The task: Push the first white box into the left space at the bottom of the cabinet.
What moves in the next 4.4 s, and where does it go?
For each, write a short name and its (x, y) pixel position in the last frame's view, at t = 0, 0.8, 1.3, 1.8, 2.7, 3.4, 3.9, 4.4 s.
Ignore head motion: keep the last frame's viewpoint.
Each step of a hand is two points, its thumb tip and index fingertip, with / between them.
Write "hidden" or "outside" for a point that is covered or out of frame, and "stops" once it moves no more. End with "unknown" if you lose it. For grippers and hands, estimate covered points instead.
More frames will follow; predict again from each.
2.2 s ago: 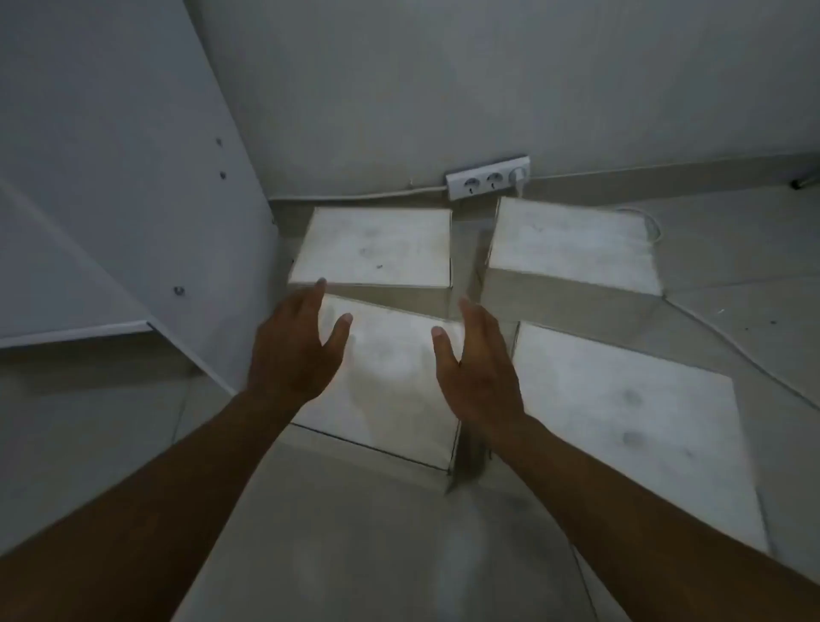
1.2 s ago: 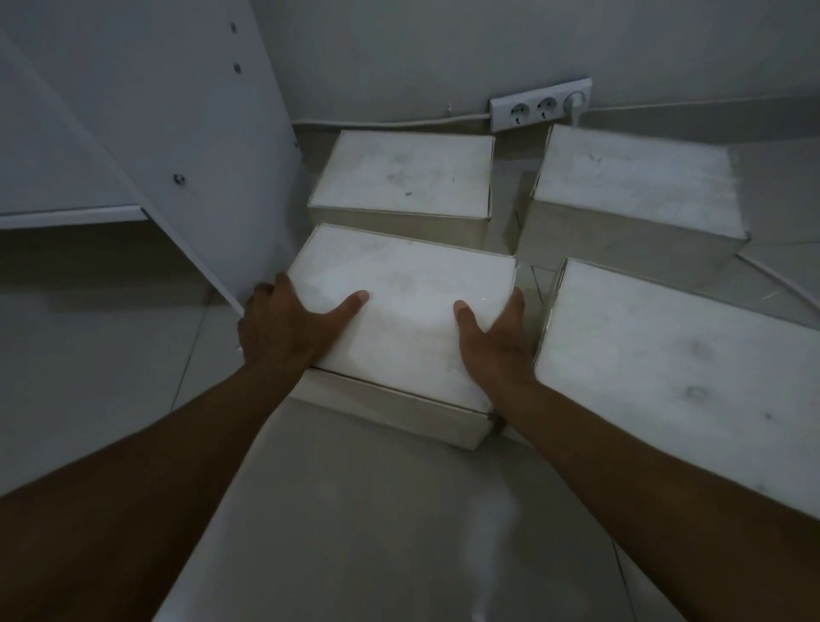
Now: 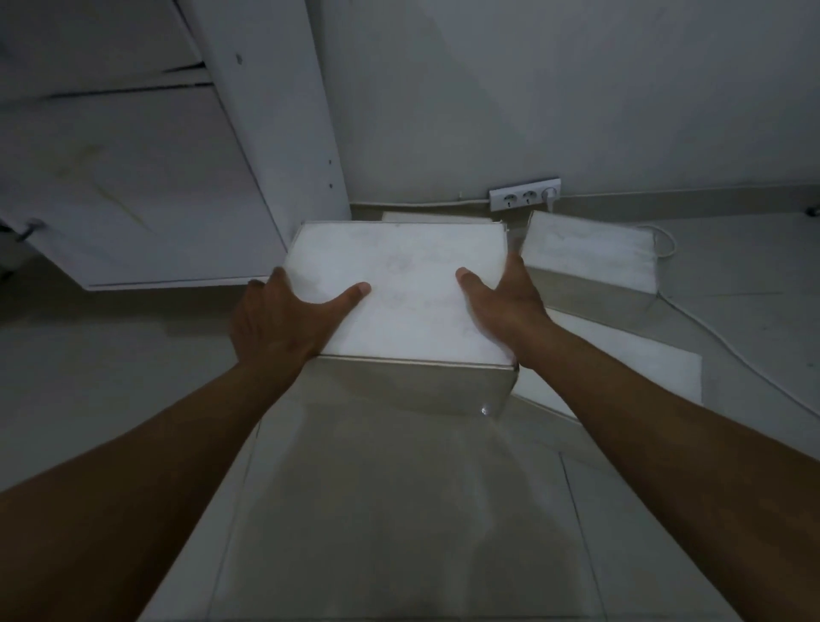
white cardboard box: (404, 304) (179, 420) (183, 431) (229, 440) (227, 416) (257, 412) (263, 396) (274, 354)
left hand: (367, 282)/(288, 281) (91, 407)/(60, 381) (128, 429)/(83, 412) (191, 444)/(154, 417) (174, 465)/(188, 412) (230, 448)/(222, 406) (230, 468)/(236, 416) (256, 414)/(251, 371)
right hand: (461, 264)/(502, 248) (239, 382)/(310, 356) (225, 408)/(276, 380) (267, 423)/(309, 401) (249, 406)/(290, 372) (258, 442)/(302, 412) (275, 468)/(278, 421) (290, 412)/(289, 375)

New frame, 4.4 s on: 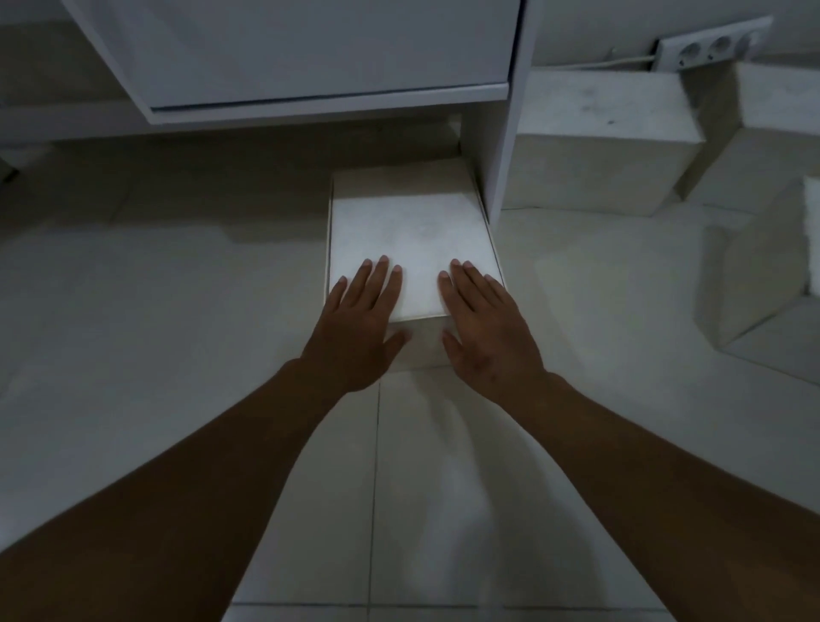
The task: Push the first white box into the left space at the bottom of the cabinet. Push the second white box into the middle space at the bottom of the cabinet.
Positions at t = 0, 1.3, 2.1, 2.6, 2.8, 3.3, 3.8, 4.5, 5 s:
white cardboard box: (410, 250) (408, 191) (387, 218) stops
white cardboard box with two smudges: (782, 282) (782, 282) (782, 282) (782, 282) (782, 282) (782, 282) (815, 296) (778, 241) (669, 192)
left hand: (408, 329)/(395, 266) (404, 253)/(392, 201) (719, 22)/outside outside outside outside outside outside/(819, 149) outside/(717, 65)
right hand: (453, 327)/(452, 273) (449, 253)/(441, 210) outside outside outside outside outside outside outside

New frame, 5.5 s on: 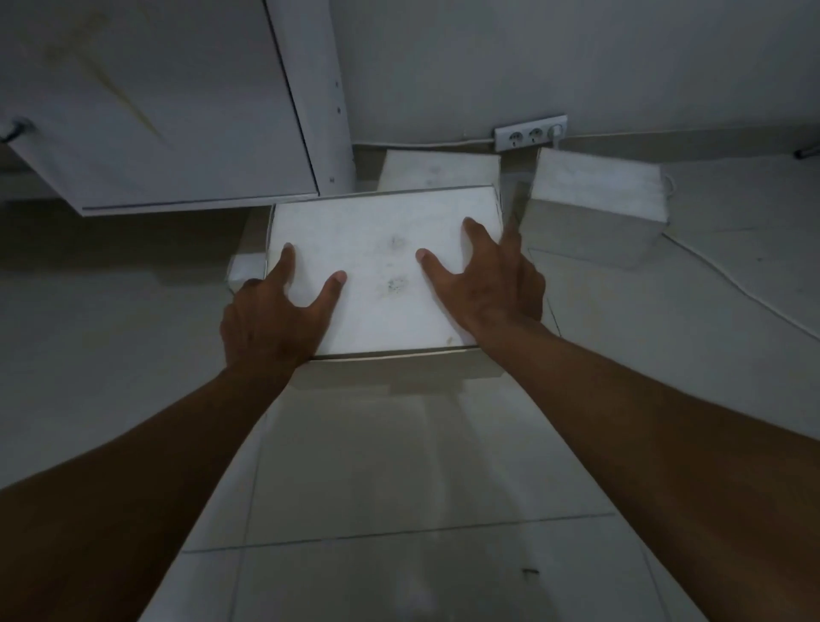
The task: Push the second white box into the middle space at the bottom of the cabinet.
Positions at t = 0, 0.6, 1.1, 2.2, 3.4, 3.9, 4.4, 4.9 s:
white cardboard box with two smudges: (391, 280) (45, 317) outside (70, 355) (88, 351) (101, 347) (79, 348) (102, 324)
left hand: (339, 272)/(284, 243) outside outside (50, 344)/(27, 321) (70, 391)/(62, 339) (83, 346)/(49, 328) (90, 398)/(109, 347) (109, 388)/(125, 341)
right hand: (427, 248)/(472, 218) (113, 269)/(207, 230) outside/(24, 198) (116, 330)/(169, 309) (103, 378)/(141, 349) (99, 371)/(135, 337) (127, 399)/(149, 354) (146, 379)/(154, 338)

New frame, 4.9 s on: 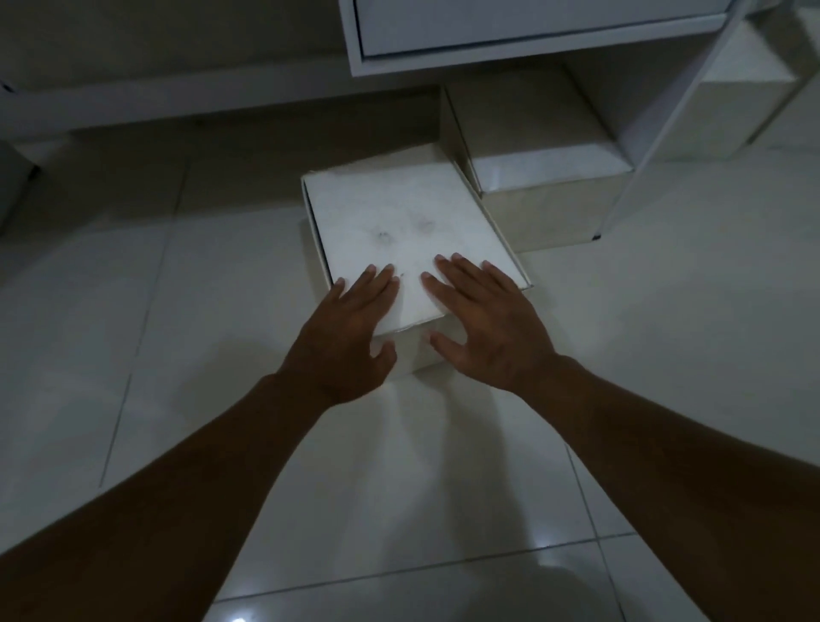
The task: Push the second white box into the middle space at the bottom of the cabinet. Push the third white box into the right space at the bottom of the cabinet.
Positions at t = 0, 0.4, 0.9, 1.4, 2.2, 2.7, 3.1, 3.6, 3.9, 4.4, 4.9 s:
white cardboard box with two smudges: (407, 244) (396, 192) (397, 154) (394, 153) (363, 154) stops
left hand: (391, 344)/(392, 277) (374, 276)/(379, 213) (411, 212)/(381, 162) (409, 215)/(380, 165) (646, 111)/(622, 50) outside outside outside outside outside outside
right hand: (432, 329)/(433, 271) (450, 260)/(454, 226) (442, 210)/(501, 149) (437, 212)/(497, 147) (731, 82)/(747, 40) outside outside outside outside outside outside

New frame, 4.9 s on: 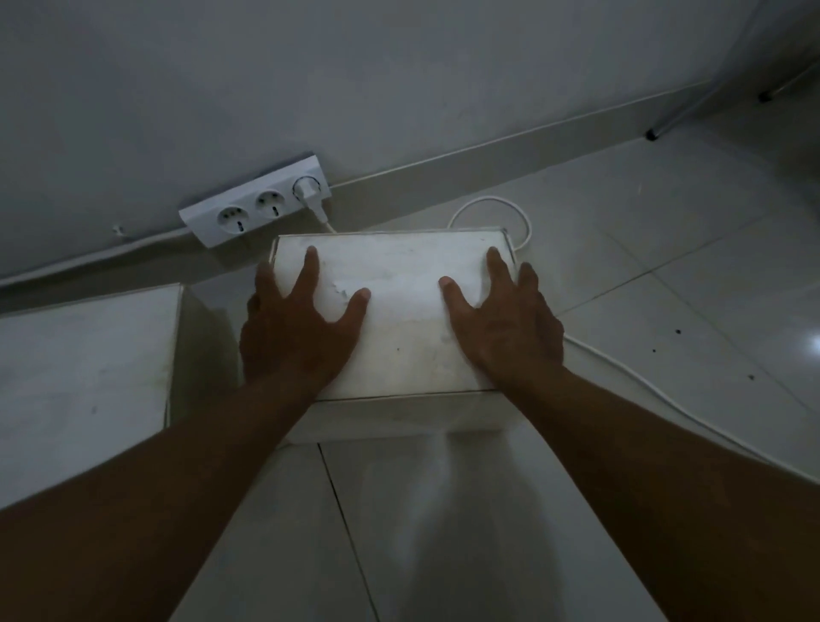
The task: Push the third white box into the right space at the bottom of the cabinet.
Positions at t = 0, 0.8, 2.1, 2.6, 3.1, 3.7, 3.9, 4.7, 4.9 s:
left hand: (361, 290)/(308, 249) (354, 298)/(219, 211) unknown
right hand: (448, 276)/(497, 244) (517, 280)/(590, 212) unknown

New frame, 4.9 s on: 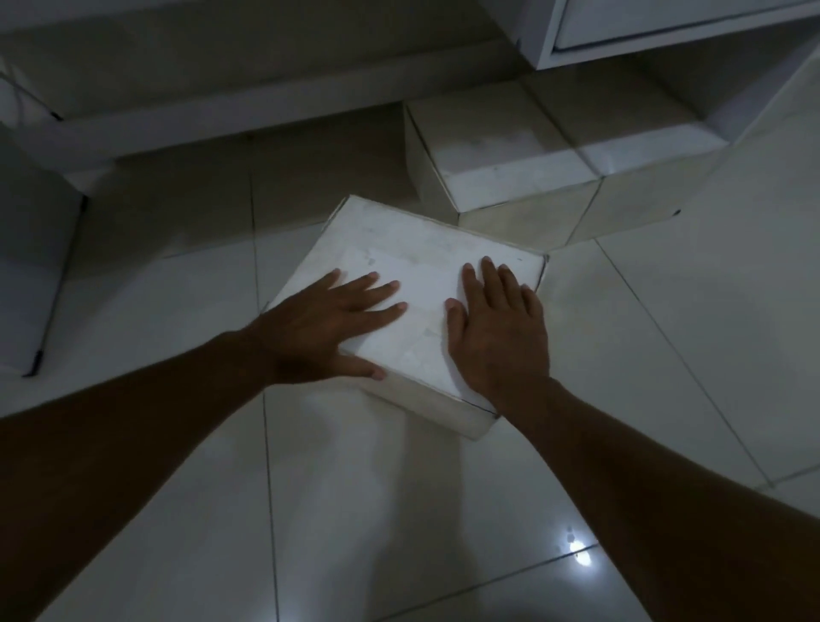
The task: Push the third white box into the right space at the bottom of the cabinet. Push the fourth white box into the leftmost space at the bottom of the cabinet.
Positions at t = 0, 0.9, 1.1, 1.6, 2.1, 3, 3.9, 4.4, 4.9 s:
white taped cardboard box: (413, 308) (408, 281) (406, 278) (393, 266) (382, 199) (382, 182) (475, 119) hidden hidden
left hand: (386, 370)/(406, 295) (361, 281)/(297, 260) (370, 288)/(322, 264) (414, 354)/(382, 277) (410, 270)/(350, 214) (402, 240)/(346, 190) outside outside unknown
right hand: (454, 297)/(474, 262) (421, 307)/(451, 269) (431, 293)/(450, 278) (456, 334)/(469, 273) (438, 257)/(486, 188) (430, 236)/(465, 175) outside outside unknown

